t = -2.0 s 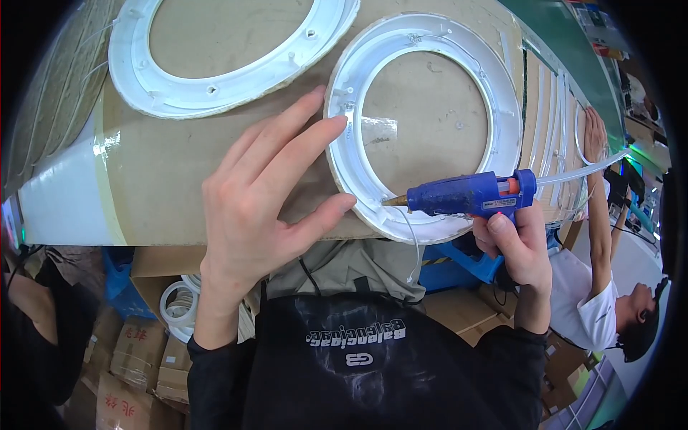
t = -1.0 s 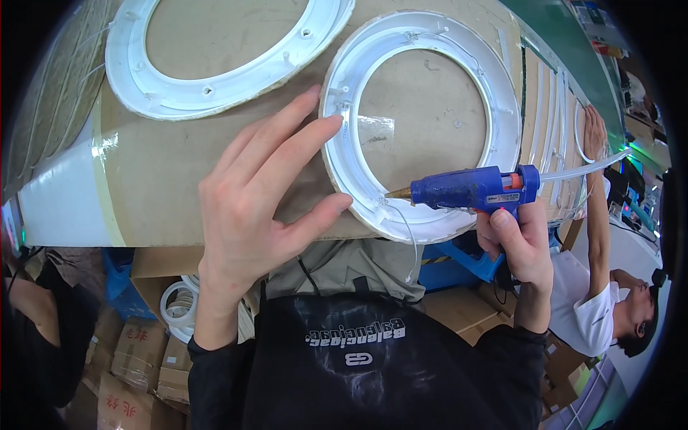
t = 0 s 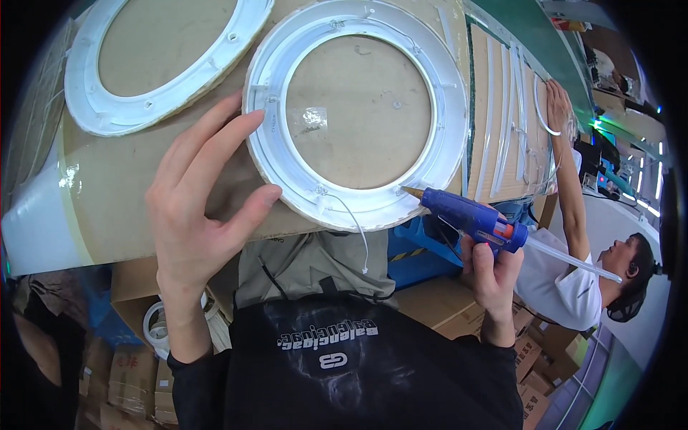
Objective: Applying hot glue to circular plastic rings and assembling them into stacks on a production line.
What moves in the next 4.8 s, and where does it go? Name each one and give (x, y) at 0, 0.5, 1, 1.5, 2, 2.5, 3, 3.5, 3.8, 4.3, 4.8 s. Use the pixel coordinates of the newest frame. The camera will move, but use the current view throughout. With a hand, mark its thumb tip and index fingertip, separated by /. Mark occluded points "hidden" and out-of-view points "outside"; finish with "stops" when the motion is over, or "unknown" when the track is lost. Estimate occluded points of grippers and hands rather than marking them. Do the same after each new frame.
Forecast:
blue hot glue gun: (473, 219) (473, 220) (475, 224) (476, 226) (512, 194) (505, 168) (506, 167) (506, 167) (506, 168) (523, 144) (496, 88)
right hand: (476, 243)/(476, 205) (477, 243)/(478, 205) (478, 246)/(478, 209) (478, 249)/(480, 210) (514, 219)/(505, 193) (509, 191)/(497, 181) (509, 188)/(496, 181) (510, 188)/(499, 184) (510, 189)/(498, 185) (529, 167)/(508, 159) (506, 111)/(484, 120)

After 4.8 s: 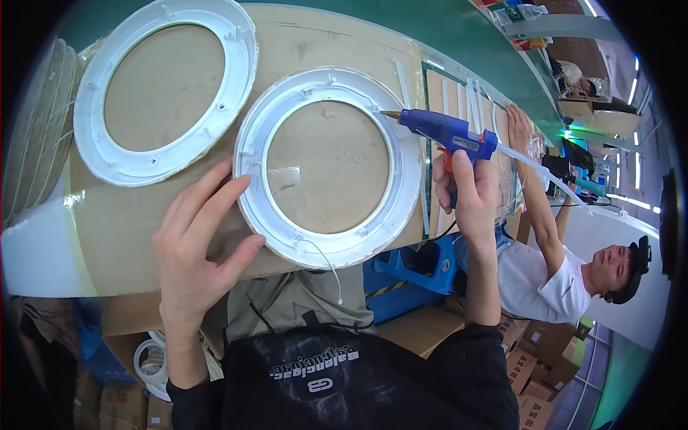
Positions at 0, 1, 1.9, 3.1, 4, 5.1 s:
blue hot glue gun: (448, 132) (448, 131) (447, 129) (455, 166) (451, 148) (450, 151)
left hand: (257, 239)/(241, 179) (256, 239)/(246, 180) (257, 239)/(247, 180) (267, 230)/(257, 195) unknown
right hand: (457, 152)/(440, 162) (455, 149)/(441, 161) (454, 148)/(440, 159) (456, 179)/(437, 172) (449, 162)/(429, 160) (448, 163)/(432, 160)

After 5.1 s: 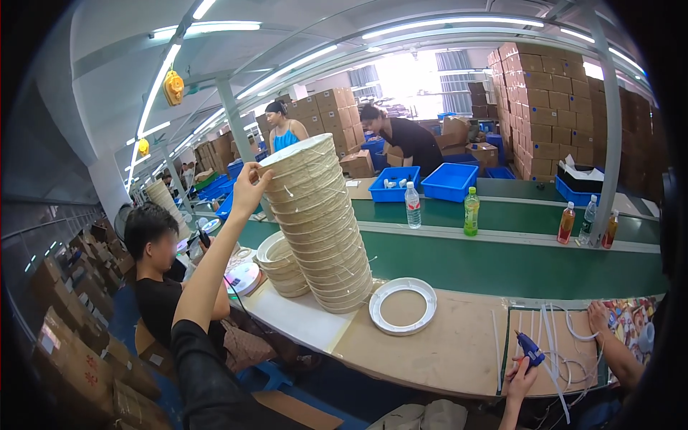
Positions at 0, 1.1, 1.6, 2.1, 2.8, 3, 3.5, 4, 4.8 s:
blue hot glue gun: (530, 349) (530, 354) (526, 354) (520, 357) (520, 360) (523, 358) (535, 326) (529, 332) (529, 332)
white plastic ring: (403, 306) (403, 306) (403, 306) (403, 306) (403, 306) (403, 306) (403, 306) (403, 306) (416, 318)
white LED strip with wires: hidden hidden (534, 261) (534, 261) (514, 270) (505, 261) (421, 355) (432, 385) (480, 387)
left hand: (270, 173)/(261, 169) (272, 197)/(264, 177) (417, 347)/(427, 342) (491, 289)/(500, 276) (510, 264)/(510, 264) (492, 249)/(493, 254) (413, 359)/(425, 361) (420, 390)/(433, 393) (403, 353)/(409, 347)
right hand: (528, 357)/(520, 359) (527, 361)/(519, 365) (524, 360)/(514, 363) (516, 365)/(510, 364) (516, 367)/(511, 366) (519, 365)/(513, 364) (542, 335)/(534, 338) (466, 392)/(473, 367) (504, 401)/(488, 411)

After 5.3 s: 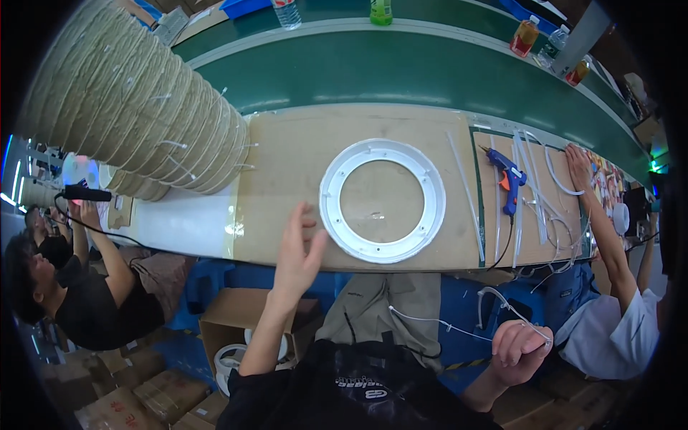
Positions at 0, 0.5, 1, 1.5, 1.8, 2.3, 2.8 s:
white plastic ring: (382, 201) (378, 226) (396, 227) (401, 228) stops
white LED strip with wires: (505, 304) (494, 304) (491, 287) (483, 305) (470, 292) (422, 246) (411, 234)
left hand: (322, 235)/(308, 206) (325, 196)/(325, 168) (340, 237)/(329, 192) (404, 277)/(424, 239) (426, 341)/(439, 297) (379, 275)/(386, 266) (380, 263)/(387, 255)
right hand: (550, 344)/(522, 350) (542, 353)/(518, 358) (547, 335)/(520, 346) (515, 331)/(483, 328) (456, 313)/(444, 290) (465, 316)/(444, 314) (449, 271)/(452, 250)

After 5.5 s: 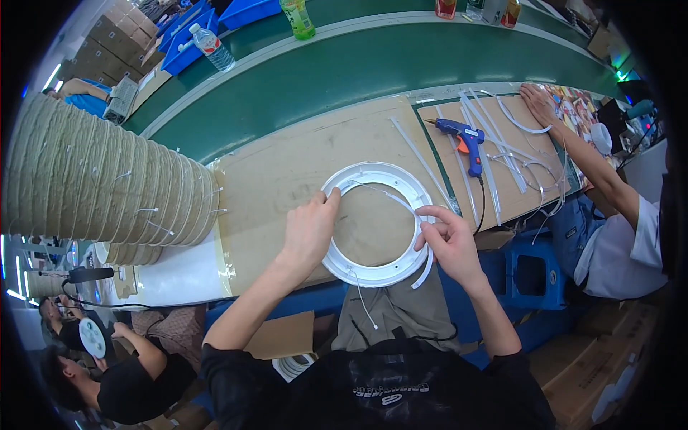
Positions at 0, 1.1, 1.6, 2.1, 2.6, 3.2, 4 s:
white LED strip with wires: (426, 234) (422, 221) (420, 217) stops
left hand: (325, 213)/(331, 194) (336, 257)/(349, 203) stops
right hand: (426, 226)/(415, 215) (428, 216)/(423, 201) (426, 210)/(424, 195) (421, 215)/(421, 197) (418, 226)/(423, 209) (412, 253)/(395, 197) (414, 254)/(392, 206)

